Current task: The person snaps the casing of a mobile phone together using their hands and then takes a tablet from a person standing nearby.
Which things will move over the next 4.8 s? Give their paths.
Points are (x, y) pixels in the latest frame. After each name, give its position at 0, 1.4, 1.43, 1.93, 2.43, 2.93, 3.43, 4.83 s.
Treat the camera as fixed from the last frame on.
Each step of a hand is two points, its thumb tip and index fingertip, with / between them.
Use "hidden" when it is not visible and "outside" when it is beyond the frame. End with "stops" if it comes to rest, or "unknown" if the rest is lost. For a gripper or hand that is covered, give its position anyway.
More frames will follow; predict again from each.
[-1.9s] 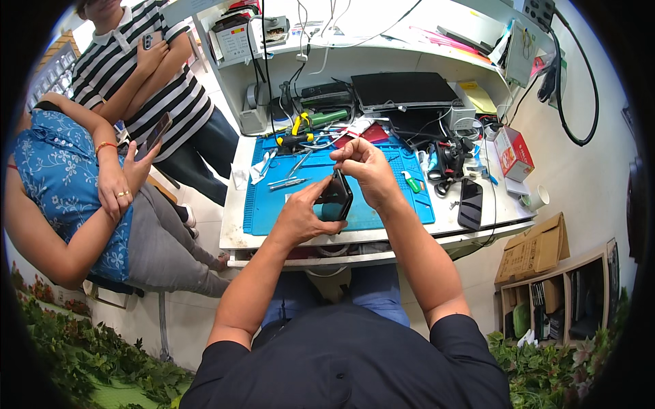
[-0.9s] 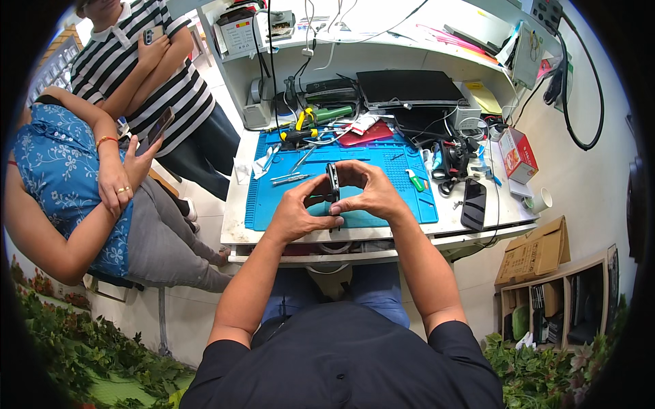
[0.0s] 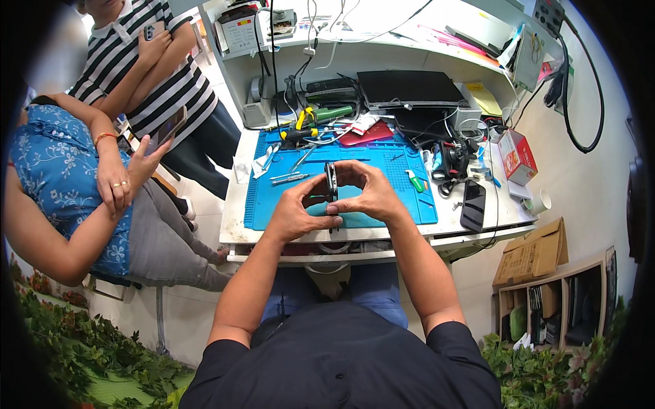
black mobile phone: (332, 188) (350, 217) (351, 213) (334, 200) (341, 200) (343, 202) (341, 203) (351, 206)
left hand: (341, 223)/(330, 177) (329, 200)/(342, 208) (329, 202)/(337, 203) (325, 223)/(317, 187) (328, 225)/(319, 187) (325, 225)/(319, 190) (325, 226)/(321, 190) (333, 222)/(342, 181)
right hand: (328, 211)/(329, 170) (380, 222)/(359, 190) (380, 221)/(361, 189) (367, 220)/(360, 193) (369, 217)/(358, 185) (369, 217)/(359, 186) (368, 218)/(360, 189) (349, 189)/(345, 193)

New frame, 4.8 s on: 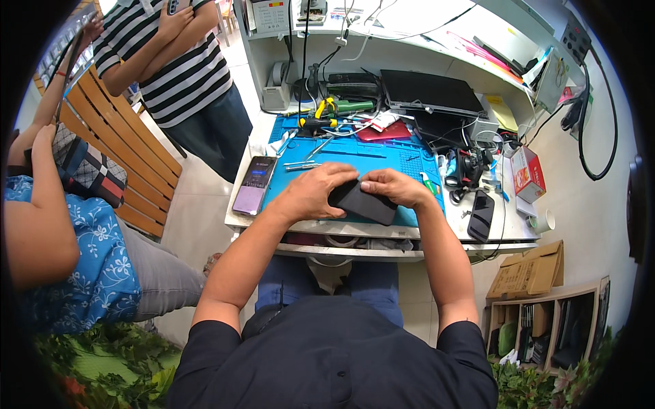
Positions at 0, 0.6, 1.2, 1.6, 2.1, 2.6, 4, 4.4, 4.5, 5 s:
black mobile phone: (362, 201) (356, 201) (360, 203) (362, 204) (354, 207) (350, 211) (344, 206) stops
small green and white tube: hidden hidden (317, 182) (312, 165) stops
left hand: (342, 215)/(356, 175) (339, 218)/(344, 184) (306, 185)/(312, 177) (336, 218)/(341, 189) (338, 219)/(343, 189) (339, 213)/(342, 190) (337, 188)/(339, 179) (335, 197)/(345, 185) (334, 201)/(346, 189) (332, 217)/(344, 194)
right hand: (362, 184)/(357, 187) (370, 223)/(369, 191) (381, 224)/(377, 191) (382, 223)/(380, 194) (385, 222)/(382, 193) (383, 215)/(382, 194) (395, 192)/(394, 183) (394, 203)/(392, 190) (391, 211)/(391, 193) (380, 225)/(383, 193)

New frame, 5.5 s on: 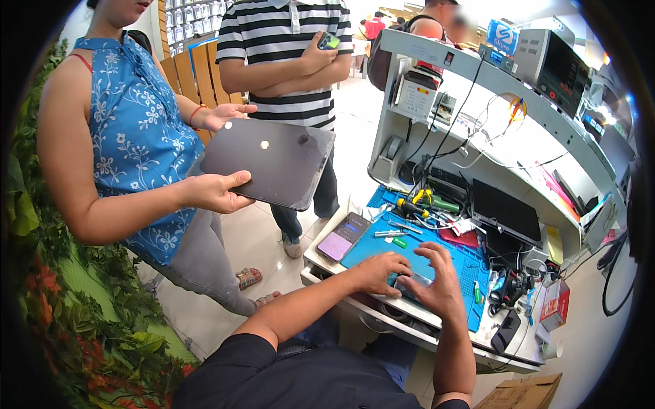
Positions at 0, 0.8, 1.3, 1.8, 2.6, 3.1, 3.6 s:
black mobile phone: (413, 287) (418, 290) (434, 293) stops
gray tablet: (266, 162) (291, 195) (358, 194) (431, 248) (437, 223) (443, 259) (452, 250)
left hand: (396, 296)/(410, 276) (400, 297)/(413, 275) (400, 278)/(410, 259) (382, 198)/(403, 201) (412, 224)/(415, 205) (411, 280)/(424, 283) (391, 239)/(403, 228)
right hand: (400, 283)/(417, 252) (318, 199)/(310, 193) (398, 228)/(391, 210) (456, 277)/(457, 259) (475, 273)/(462, 262) (466, 270)/(457, 260) (470, 272)/(461, 258)

